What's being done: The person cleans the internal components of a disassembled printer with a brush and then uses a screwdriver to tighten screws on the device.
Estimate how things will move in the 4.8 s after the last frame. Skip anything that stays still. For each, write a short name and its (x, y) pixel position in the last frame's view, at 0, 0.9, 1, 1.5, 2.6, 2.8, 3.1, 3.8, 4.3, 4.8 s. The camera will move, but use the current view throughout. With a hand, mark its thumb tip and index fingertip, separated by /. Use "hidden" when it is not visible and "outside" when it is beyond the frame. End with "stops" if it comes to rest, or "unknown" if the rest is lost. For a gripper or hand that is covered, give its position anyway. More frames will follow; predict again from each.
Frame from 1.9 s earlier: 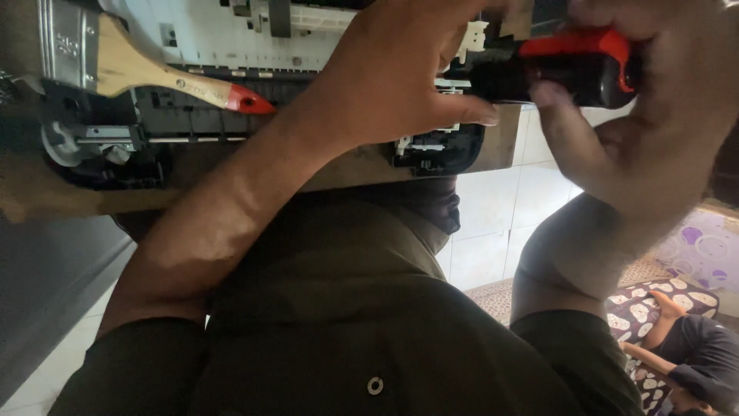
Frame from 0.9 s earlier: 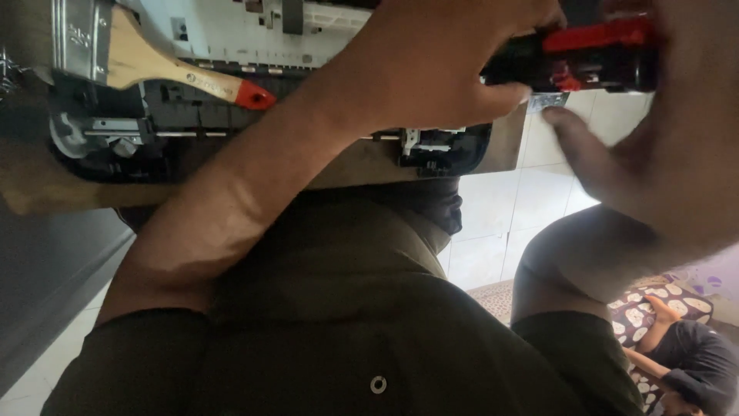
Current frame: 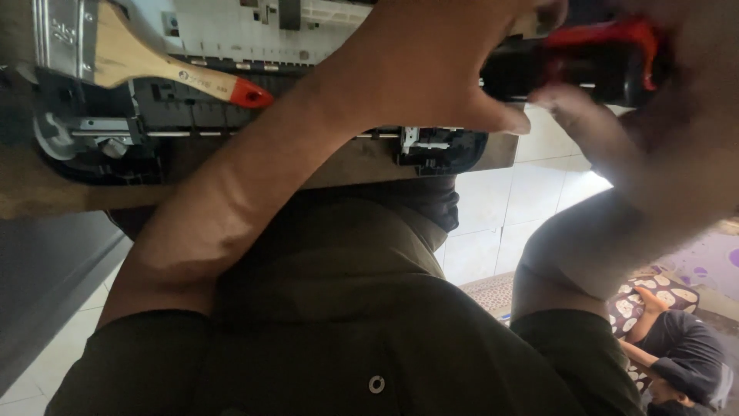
black and red multi-bit screwdriver: (572, 65) (576, 52) (576, 55) (567, 40) (575, 43) (585, 55) (588, 47) (564, 62) (581, 47) (569, 55)
left hand: (525, 120)/(543, 27) (522, 93)/(556, 9) (523, 111)/(512, 42) (537, 94)/(548, 8) (522, 88)/(539, 17) (523, 102)/(507, 37) (522, 81)/(553, 7) (513, 104)/(536, 32) (430, 104)/(419, 63) (336, 114)/(363, 117)
right hand: (549, 101)/(599, 14) (551, 97)/(592, 9) (550, 88)/(600, 3) (536, 82)/outside (549, 88)/(630, 9) (543, 83)/outside (559, 86)/(620, 0) (540, 95)/outside (516, 98)/(602, 2) (521, 58)/(595, 12)

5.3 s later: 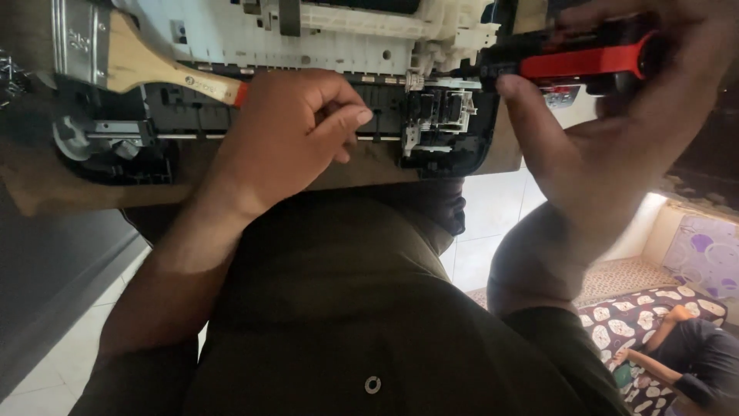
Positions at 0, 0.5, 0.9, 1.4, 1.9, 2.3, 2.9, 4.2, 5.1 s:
black and red multi-bit screwdriver: (572, 65) (585, 83) (632, 125) (612, 129) (609, 128) (590, 130) (669, 102) (624, 78) (621, 94)
small metal screw: hidden (366, 111) (407, 96) (401, 108) (404, 107) (400, 109) (501, 79) hidden hidden
left hand: (369, 110)/(361, 129) (378, 118)/(377, 113) (407, 99)/(407, 90) (408, 108)/(407, 87) (409, 113)/(410, 88) (410, 115)/(410, 88) (406, 109)/(413, 72) (401, 103)/(413, 85) (397, 105)/(408, 87)
right hand: (502, 57)/(619, 5) (491, 82)/(571, 37) (550, 125)/(650, 82) (527, 135)/(622, 84) (519, 134)/(614, 82) (494, 135)/(585, 88) (614, 93)/(696, 69) (602, 111)/(709, 21) (599, 124)/(599, 106)

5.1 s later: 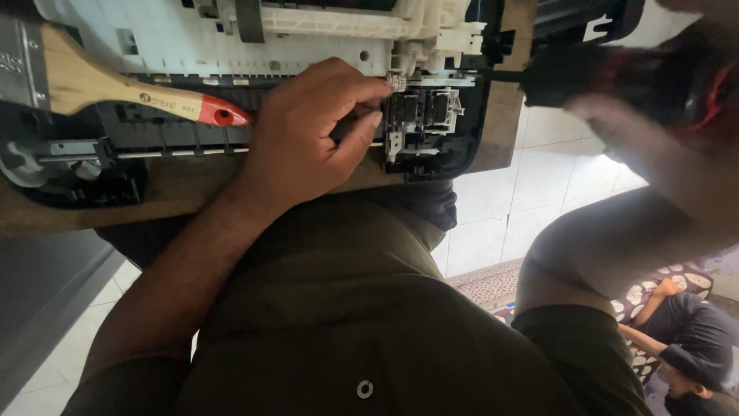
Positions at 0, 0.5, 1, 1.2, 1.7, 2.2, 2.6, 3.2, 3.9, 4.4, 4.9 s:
black and red multi-bit screwdriver: (618, 83) (618, 84) (612, 90) (610, 86) (618, 75) (622, 69) (622, 67) (616, 85) (614, 81) (622, 72) (622, 70)
right hand: (595, 116)/(594, 97) (601, 116)/(609, 82) (563, 119)/(653, 44) (565, 118)/(653, 28) (554, 89)/(649, 30) (581, 90)/(676, 20) (586, 88)/(658, 24) (580, 109)/(651, 27) (576, 97)/(653, 23) (561, 102)/(664, 36) (584, 94)/(673, 30)

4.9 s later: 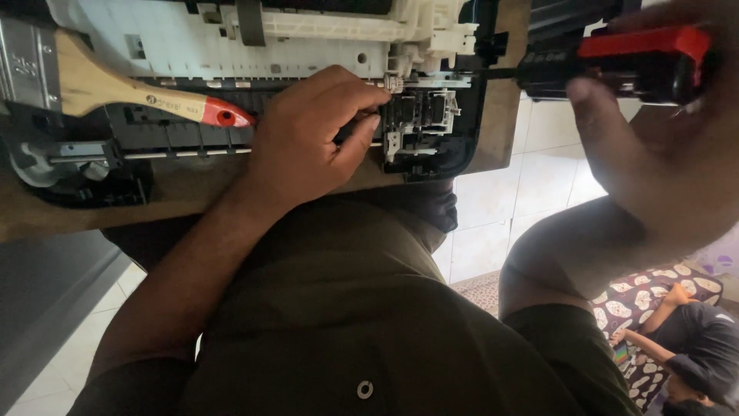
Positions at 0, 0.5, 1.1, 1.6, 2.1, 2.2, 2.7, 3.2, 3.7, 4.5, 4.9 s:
black and red multi-bit screwdriver: (608, 67) (618, 56) (616, 66) (597, 54) (572, 52) (581, 52) (654, 39) (687, 56) (679, 81) (626, 78) (613, 69)
left hand: (373, 115)/(384, 99) (372, 114)/(384, 98) (373, 116)/(386, 97) (369, 125)/(383, 106) (377, 116)/(386, 97) (378, 118)/(387, 99) (397, 101)/(410, 84) (464, 43)/(477, 23) (488, 107)/(490, 74) (381, 96)/(375, 102) (374, 87)/(365, 111)
right hand: (573, 92)/(655, 28) (556, 51)/(670, 19) (564, 46)/(662, 26) (606, 49)/(621, 45) (589, 42)/outside (586, 53)/(607, 16) (558, 54)/outside (594, 105)/(707, 3) (699, 135)/(728, 39) (650, 118)/(599, 63) (635, 109)/(576, 43)

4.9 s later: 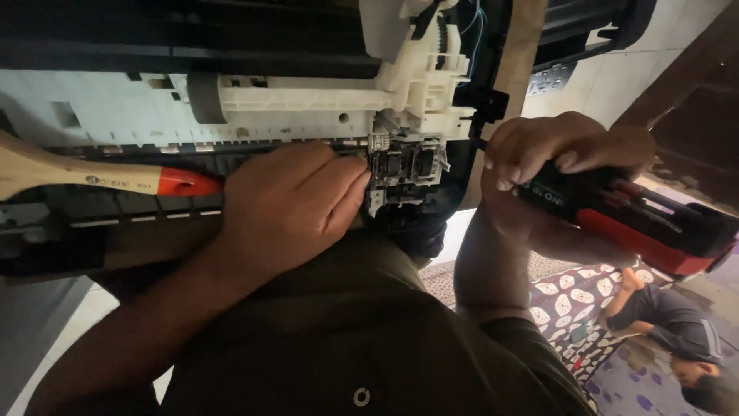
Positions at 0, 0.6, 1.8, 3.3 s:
black and red multi-bit screwdriver: (612, 210) (600, 209) (586, 233) (592, 236)
right hand: (628, 262)/(578, 168) (556, 212)/(576, 159) (578, 265)/outside (516, 189)/(635, 161)

